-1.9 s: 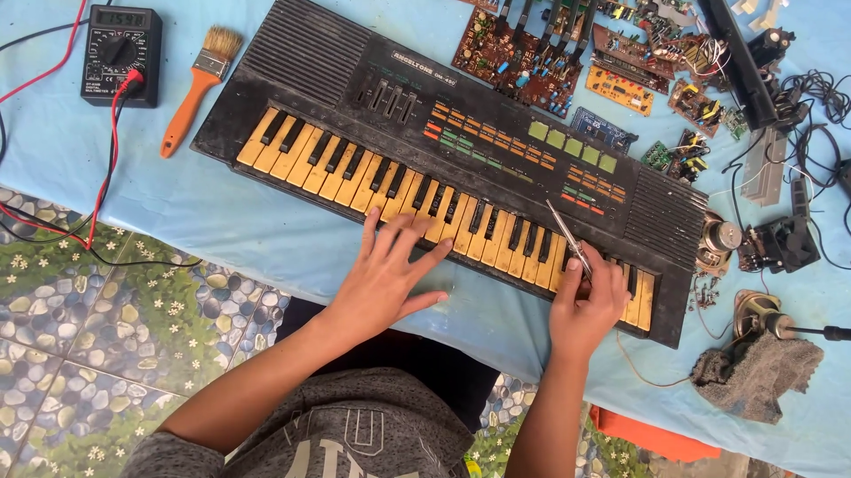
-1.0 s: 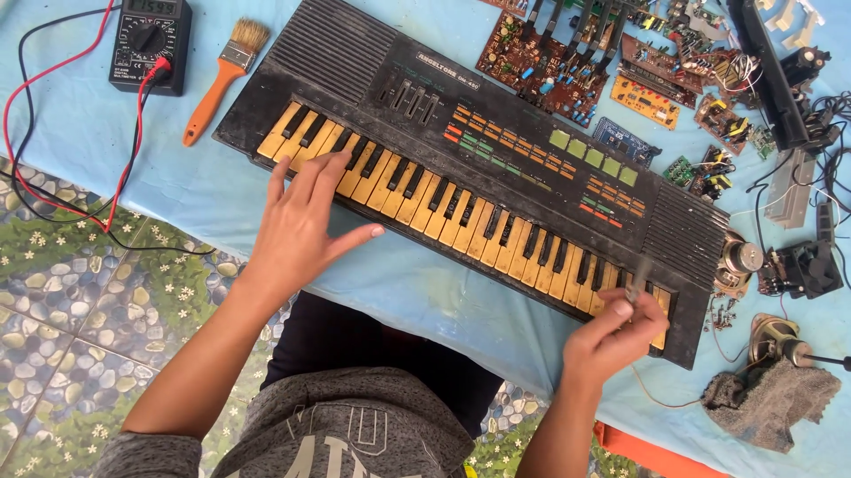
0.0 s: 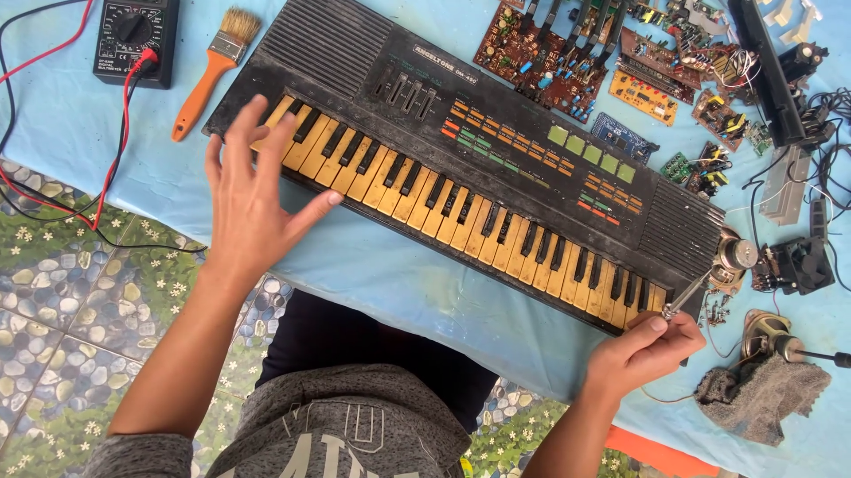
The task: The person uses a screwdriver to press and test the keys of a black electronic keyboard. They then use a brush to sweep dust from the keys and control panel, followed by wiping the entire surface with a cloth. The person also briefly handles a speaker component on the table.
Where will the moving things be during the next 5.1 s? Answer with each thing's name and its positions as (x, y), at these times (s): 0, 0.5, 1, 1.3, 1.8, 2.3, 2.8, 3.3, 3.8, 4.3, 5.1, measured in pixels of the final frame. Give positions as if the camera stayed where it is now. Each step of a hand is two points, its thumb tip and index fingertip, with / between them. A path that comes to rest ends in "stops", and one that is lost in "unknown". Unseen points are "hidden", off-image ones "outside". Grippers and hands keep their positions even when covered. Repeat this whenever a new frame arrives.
slim silver tester screwdriver: (683, 296) (673, 290) (668, 293) (666, 292) (664, 290) (662, 290) (661, 289) (661, 288) (662, 288) (663, 287) (671, 291)
left hand: (342, 191)/(296, 120) (355, 218)/(306, 130) (384, 233)/(349, 150) (393, 244)/(366, 162) (410, 262)/(390, 173) (431, 276)/(426, 191) (452, 294)/(461, 213) (468, 325)/(490, 237) (494, 339)/(523, 245) (509, 356)/(548, 262) (552, 372)/(600, 278)
right hand: (664, 320)/(664, 321) (653, 314)/(653, 318) (648, 316)/(647, 318) (646, 315)/(646, 317) (644, 315)/(643, 317) (643, 314)/(646, 306) (643, 315)/(646, 305) (644, 314)/(646, 304) (645, 314)/(647, 304) (646, 313)/(643, 314) (654, 318)/(649, 313)

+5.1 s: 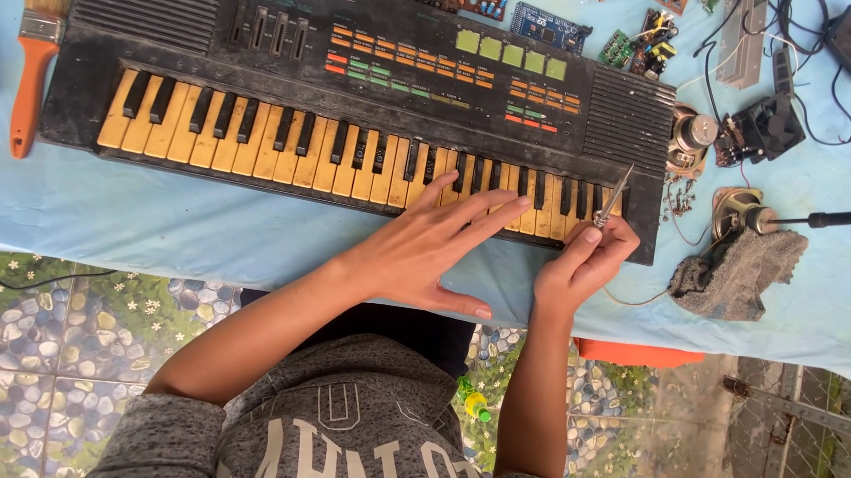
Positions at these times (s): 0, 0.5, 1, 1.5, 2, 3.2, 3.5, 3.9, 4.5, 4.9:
slim silver tester screwdriver: (613, 198) (645, 211) (661, 220) (702, 245) (717, 259) (703, 235) (697, 235) (695, 238) (647, 226) (575, 88)
left hand: (495, 318)/(525, 204) (528, 326)/(568, 216) (560, 318)/(603, 213) (592, 314)/(638, 211) (621, 322)/(674, 219) (621, 320)/(663, 208) (546, 312)/(587, 183) (365, 257)/(343, 122) (416, 228)/(419, 174) (427, 197)/(463, 127)
right hand: (597, 232)/(595, 227) (620, 241)/(614, 237) (632, 246)/(622, 238) (656, 263)/(650, 251) (665, 265)/(662, 255) (658, 262)/(659, 222) (655, 256)/(654, 244) (650, 257)/(644, 249) (621, 250)/(624, 240) (579, 129)/(586, 110)

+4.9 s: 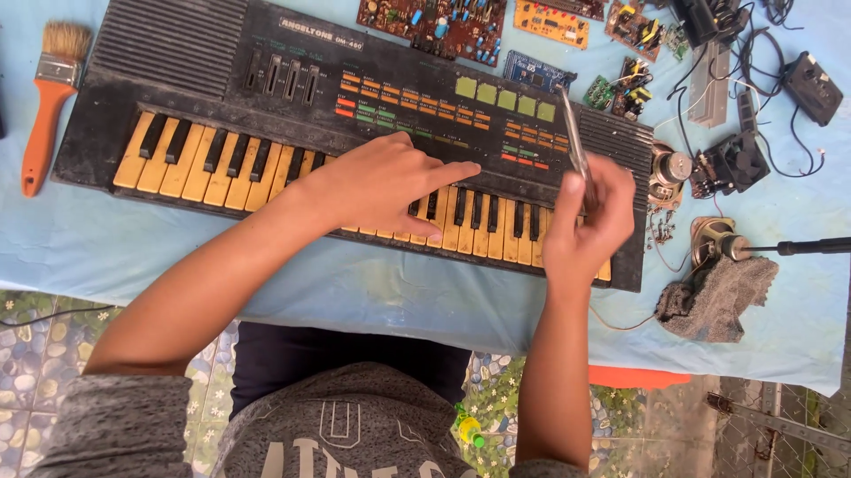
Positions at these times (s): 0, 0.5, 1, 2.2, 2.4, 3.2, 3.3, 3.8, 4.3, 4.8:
slim silver tester screwdriver: (574, 139) (551, 95) (555, 106) (554, 120) (553, 120) (679, 132) (704, 182) (671, 231) (675, 214) (675, 225)
left hand: (436, 232)/(470, 168) (426, 201)/(456, 104) (459, 235)/(485, 165) (461, 281)/(493, 191) (460, 284)/(493, 196) (457, 278)/(495, 200) (459, 277)/(495, 199) (470, 228)/(444, 224) (471, 245)/(488, 198) (472, 246)/(494, 195)
right hand: (579, 176)/(584, 158) (551, 108)/(565, 107) (558, 116)/(566, 114) (550, 115)/(549, 109) (549, 114)/(547, 111) (674, 129)/(672, 122) (702, 180)/(702, 172) (663, 252)/(671, 253) (655, 226)/(671, 225) (665, 239)/(672, 237)

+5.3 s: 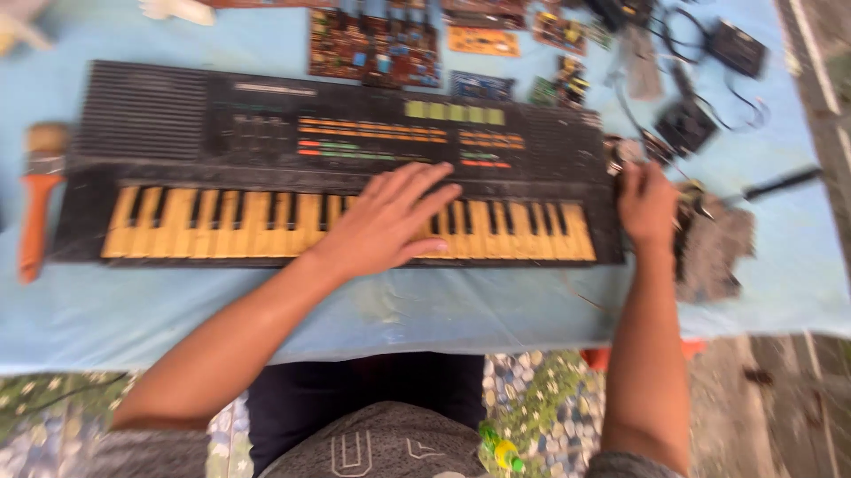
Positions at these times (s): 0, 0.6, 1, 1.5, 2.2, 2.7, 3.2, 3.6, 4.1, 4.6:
slim silver tester screwdriver: (640, 205) (636, 220) (634, 229) stops
orange-handled paintbrush: (39, 197) (39, 197) (44, 193) (134, 142) (645, 109) (635, 74) (628, 70) (662, 69) (645, 91) (624, 89)
left hand: (445, 248)/(457, 191) (439, 238)/(438, 176) (38, 155)/(19, 161) (83, 82)/(57, 85) (343, 179)/(301, 131) (349, 201)/(301, 127) (357, 217)/(311, 132) (362, 223)/(314, 140) (359, 217)/(316, 139) (360, 215)/(316, 138)
right hand: (634, 164)/(634, 177) (642, 182)/(647, 184) unknown

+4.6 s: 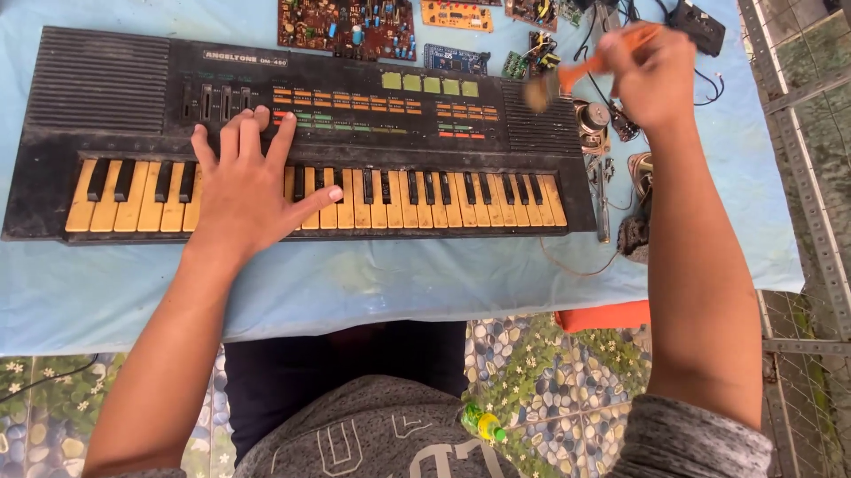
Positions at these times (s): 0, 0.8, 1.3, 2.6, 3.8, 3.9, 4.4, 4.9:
orange-handled paintbrush: (589, 65) (631, 96) (583, 107) (695, 168) (705, 199) (715, 207) (763, 214) (784, 223)
gray knitted cloth: (633, 232) (633, 232) (633, 232) (665, 228) (687, 189) (692, 192) (688, 226) (688, 226)
black-handled screwdriver: (689, 188) (689, 188) (689, 188) (689, 188) (689, 188) (689, 188) (689, 188) (841, 99)
small brass-framed speaker: (641, 173) (641, 173) (641, 173) (641, 173) (641, 173) (641, 173) (641, 173) (694, 162)
left hand: (336, 191)/(287, 114) (341, 190)/(292, 116) (340, 187)/(292, 111) (339, 192)/(299, 119) stops
right hand: (618, 29)/(612, 50) (654, 76)/(657, 75) (591, 88)/(591, 99) (653, 181)/(684, 189) (667, 204)/(690, 218) (684, 215)/(701, 225) (722, 207)/(733, 215) (779, 174)/(789, 178)

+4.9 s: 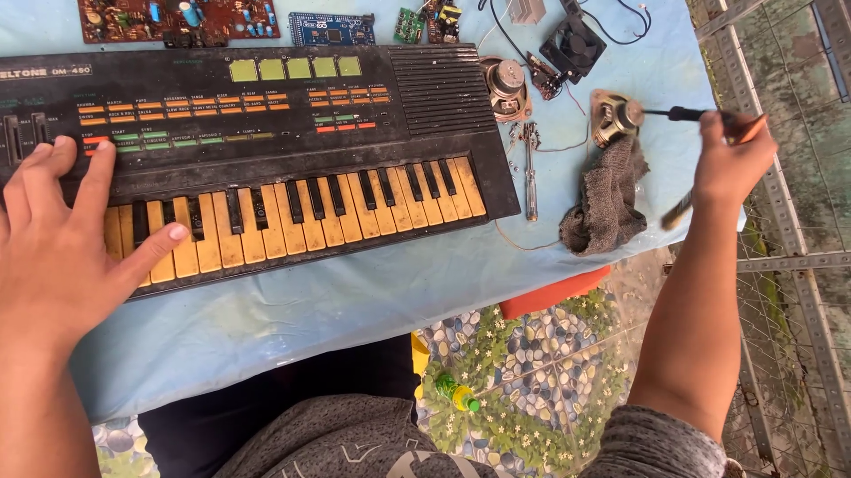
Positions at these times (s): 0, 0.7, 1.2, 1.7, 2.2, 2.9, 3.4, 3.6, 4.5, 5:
orange-handled paintbrush: (713, 173) (686, 141) (666, 147) (663, 155) (660, 155) (652, 162) (643, 170) (641, 171) (646, 165) (648, 161)
black-handled screwdriver: (694, 116) (682, 83) (692, 85) (710, 99) (700, 88) (696, 95) (700, 115) (698, 113) (698, 105) (695, 99)
small brass-framed speaker: (616, 117) (611, 114) (610, 114) (618, 116) (619, 118) (633, 119) (642, 122) (637, 120) (626, 114) (623, 114)
right hand: (706, 117)/(716, 120) (675, 77)/(686, 90) (682, 82)/(677, 95) (698, 86)/(686, 103) (691, 74)/(672, 96) (669, 91)/(658, 109) (654, 106)/(643, 116) (655, 103)/(654, 112) (656, 99)/(660, 107) (652, 96)/(653, 103)

